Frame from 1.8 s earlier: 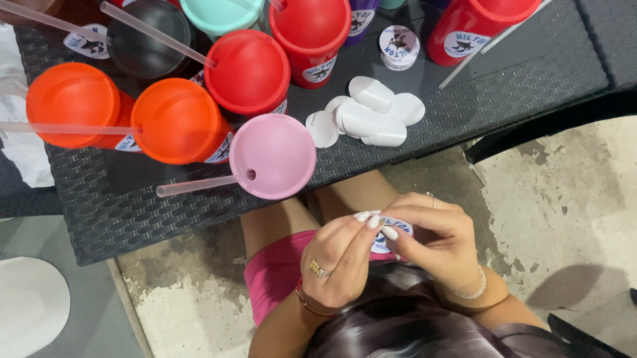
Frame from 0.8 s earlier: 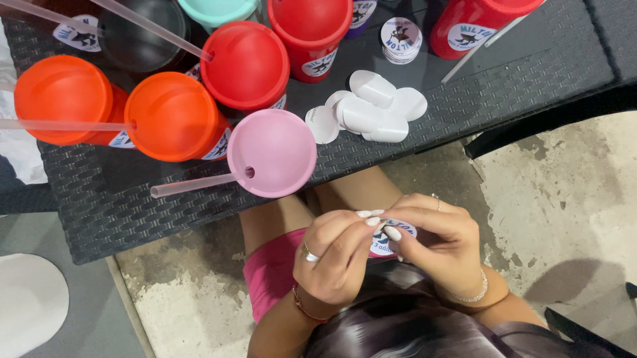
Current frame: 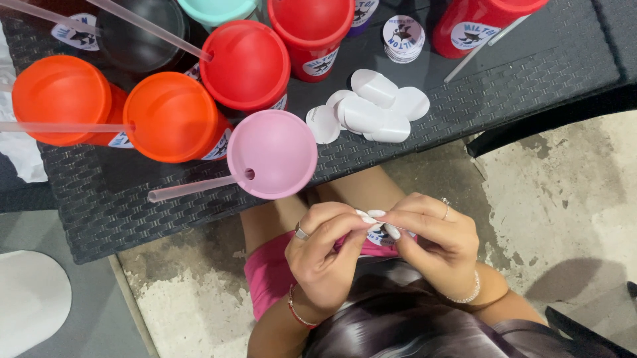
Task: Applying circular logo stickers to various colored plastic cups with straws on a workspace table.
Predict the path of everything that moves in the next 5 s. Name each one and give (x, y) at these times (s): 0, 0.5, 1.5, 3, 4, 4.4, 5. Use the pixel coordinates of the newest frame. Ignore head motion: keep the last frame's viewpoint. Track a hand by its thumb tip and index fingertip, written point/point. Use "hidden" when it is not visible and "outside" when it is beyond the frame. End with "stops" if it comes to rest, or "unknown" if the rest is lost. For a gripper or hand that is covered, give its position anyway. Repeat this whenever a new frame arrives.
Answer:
round Milton logo sticker: (386, 234) (391, 236) (383, 231) (387, 233) (393, 247) (388, 236) (397, 236)
left hand: (370, 219)/(366, 219) (374, 238)/(374, 231) (367, 226)/(372, 228) (370, 232)/(377, 233) (376, 241)/(379, 245) (365, 233)/(369, 230) (371, 236)/(381, 235)
right hand: (395, 228)/(382, 218) (388, 226)/(377, 217) (400, 234)/(388, 220) (396, 235)/(388, 226) (391, 236)/(383, 232) (394, 231)/(390, 228) (399, 229)/(396, 226)

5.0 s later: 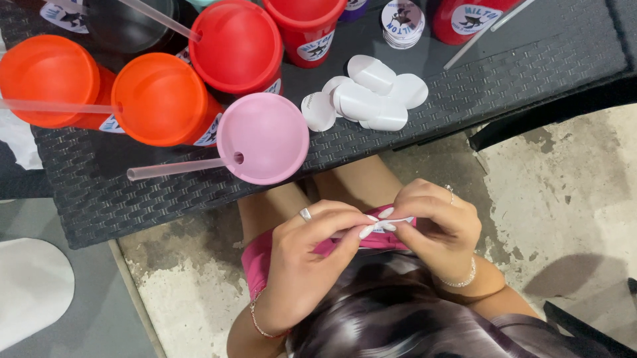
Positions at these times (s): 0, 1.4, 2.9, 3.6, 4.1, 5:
pink cup with straw: (263, 138) (263, 138) (263, 138) (263, 138) (269, 141) (277, 162)
round Milton logo sticker: (389, 224) (394, 196) (456, 155) (395, 178) (348, 207) (305, 197)
white sticker backing paper: hidden (381, 199) (366, 83) (357, 87) stops
left hand: (363, 223)/(373, 222) (361, 206)/(363, 205) (346, 100)/(345, 78) (358, 202)/(320, 157) (301, 170)/(220, 138) (279, 192)/(254, 145)
right hand: (392, 217)/(389, 214) (392, 198)/(418, 208) (464, 183)/(462, 179) (419, 189)/(423, 165) (360, 203)/(366, 201) (322, 189)/(327, 201)

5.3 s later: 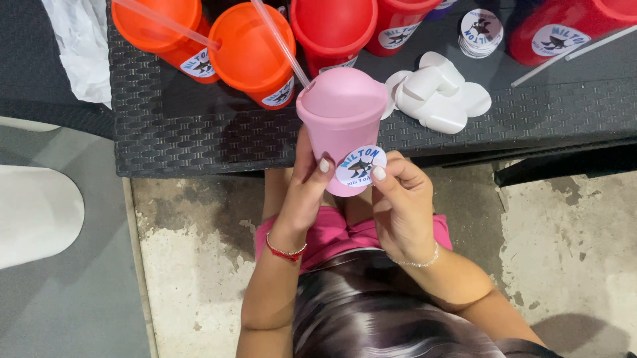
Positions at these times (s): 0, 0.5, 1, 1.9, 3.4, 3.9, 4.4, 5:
pink cup with straw: (343, 128) (344, 132) (363, 141) (368, 149) outside stops
round Milton logo sticker: (360, 166) (357, 169) (377, 177) (372, 189) outside stops
lavender cup with straw: hidden hidden hidden hidden outside hidden hidden (329, 118)
left hand: (331, 158)/(313, 110) (331, 164)/(313, 112) (342, 172)/(327, 124) (335, 178)/(328, 128) (331, 129)/(335, 114) (332, 131)/(331, 113) (332, 137)/(327, 110) (354, 152)/(293, 105)
right hand: (373, 166)/(372, 180) (357, 172)/(386, 178) (347, 177)/(399, 94) (356, 212)/(410, 101) unknown

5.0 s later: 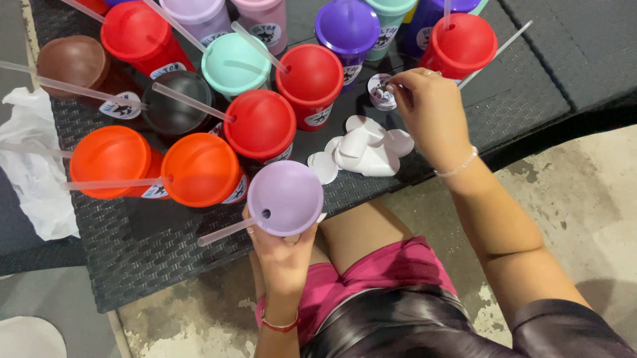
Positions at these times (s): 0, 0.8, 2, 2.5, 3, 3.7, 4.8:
round Milton logo sticker: (383, 89) (378, 92) (383, 252) (389, 261) (390, 260) (390, 261) (398, 253)
left hand: (318, 218)/(252, 196) (314, 213)/(253, 194) (365, 247)/(364, 244) (372, 251)/(371, 251) (370, 245)/(374, 251) (375, 248)/(375, 254) (377, 256)/(379, 252)
right hand: (392, 92)/(387, 84) (381, 80)/(395, 91) (379, 248)/(379, 245) (385, 253)/(385, 251) (387, 250)/(386, 252) (387, 252)/(386, 253) (385, 250)/(396, 249)

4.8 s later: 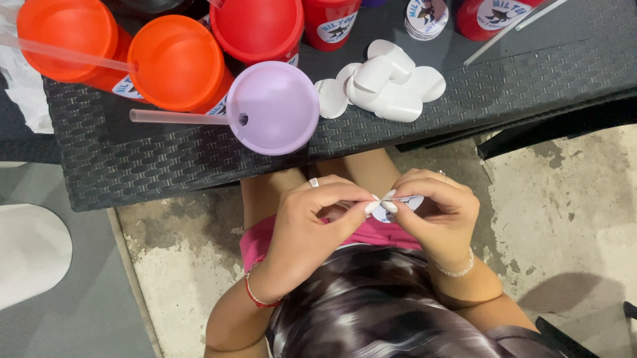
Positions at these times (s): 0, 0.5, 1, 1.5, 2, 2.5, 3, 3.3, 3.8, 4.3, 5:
left hand: (370, 205)/(374, 202) (367, 204)/(374, 200) (369, 200)/(370, 198) (379, 202)/(380, 205) (379, 203)/(383, 215) (371, 208)/(374, 206) (378, 210)/(383, 212) stops
right hand: (382, 201)/(394, 203) (382, 201)/(392, 201) (387, 199)/(391, 196) (385, 210)/(390, 208) (391, 210)/(392, 207) (386, 208)/(396, 207) (398, 209)/(400, 207) (398, 208)/(400, 207) (398, 206)/(402, 206) stops

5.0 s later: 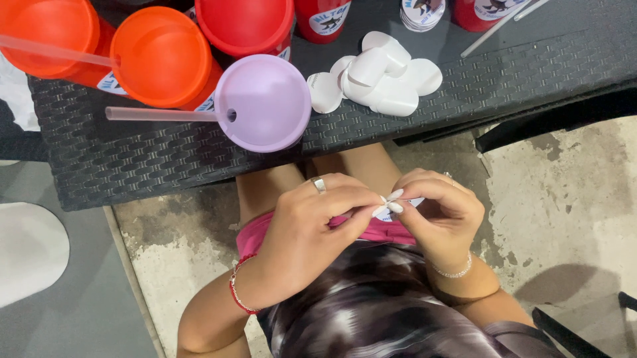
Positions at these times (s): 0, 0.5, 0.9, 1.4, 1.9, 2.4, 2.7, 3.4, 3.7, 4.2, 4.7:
round Milton logo sticker: (395, 209) (392, 211) (390, 199) (386, 214) (384, 211) (384, 215) (385, 215) (386, 218) (387, 217) (386, 209) (387, 210)
left hand: (374, 205)/(380, 206) (376, 207)/(380, 210) (371, 193)/(366, 183) (376, 193)/(378, 195) (368, 199)/(372, 193) (369, 213)/(371, 199) (371, 211)/(373, 196) (371, 216)/(374, 205) (370, 215)/(373, 207) (366, 201)/(370, 202) (370, 208)/(377, 211)

